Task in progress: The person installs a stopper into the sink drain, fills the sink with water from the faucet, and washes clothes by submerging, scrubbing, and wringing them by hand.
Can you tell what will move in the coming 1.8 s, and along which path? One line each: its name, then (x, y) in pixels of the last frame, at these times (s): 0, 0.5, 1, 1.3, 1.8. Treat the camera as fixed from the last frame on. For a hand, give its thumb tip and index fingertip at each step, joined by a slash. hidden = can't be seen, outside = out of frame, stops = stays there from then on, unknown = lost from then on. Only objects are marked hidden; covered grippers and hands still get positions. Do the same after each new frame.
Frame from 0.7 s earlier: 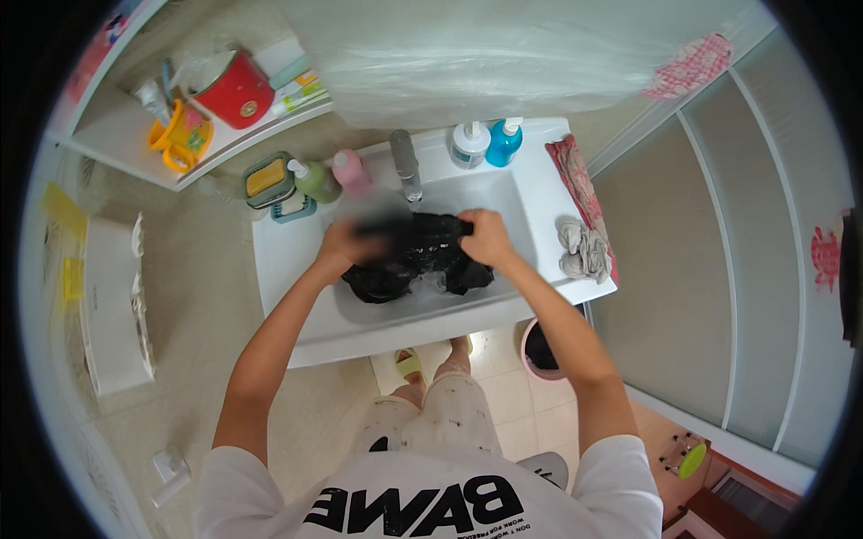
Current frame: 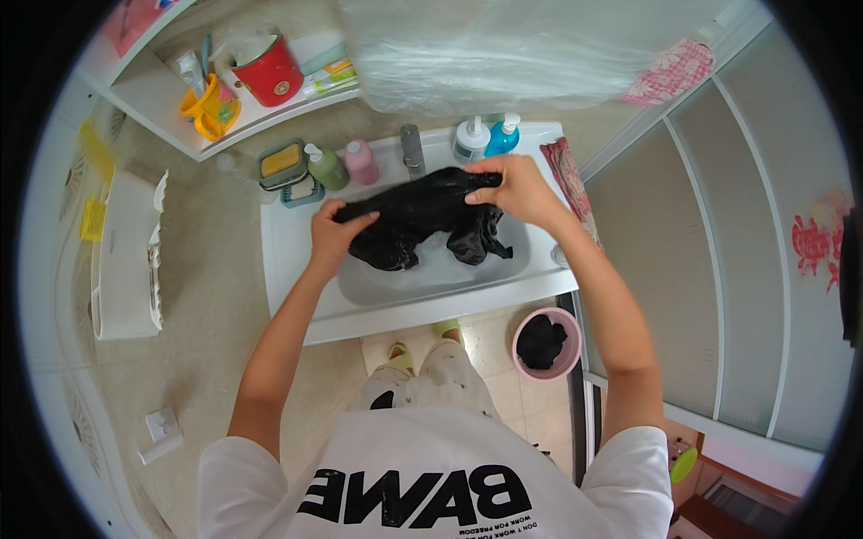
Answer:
black garment: (421, 216) (428, 239) (432, 238) (420, 235) (378, 200)
left hand: (369, 217)/(355, 211) (410, 271)/(402, 224) (399, 271)/(396, 234) (386, 236)/(388, 229) (351, 152)/(367, 147)
right hand: (468, 203)/(470, 173) (443, 248)/(458, 219) (441, 250)/(451, 223) (436, 262)/(447, 230) (406, 211)/(410, 186)

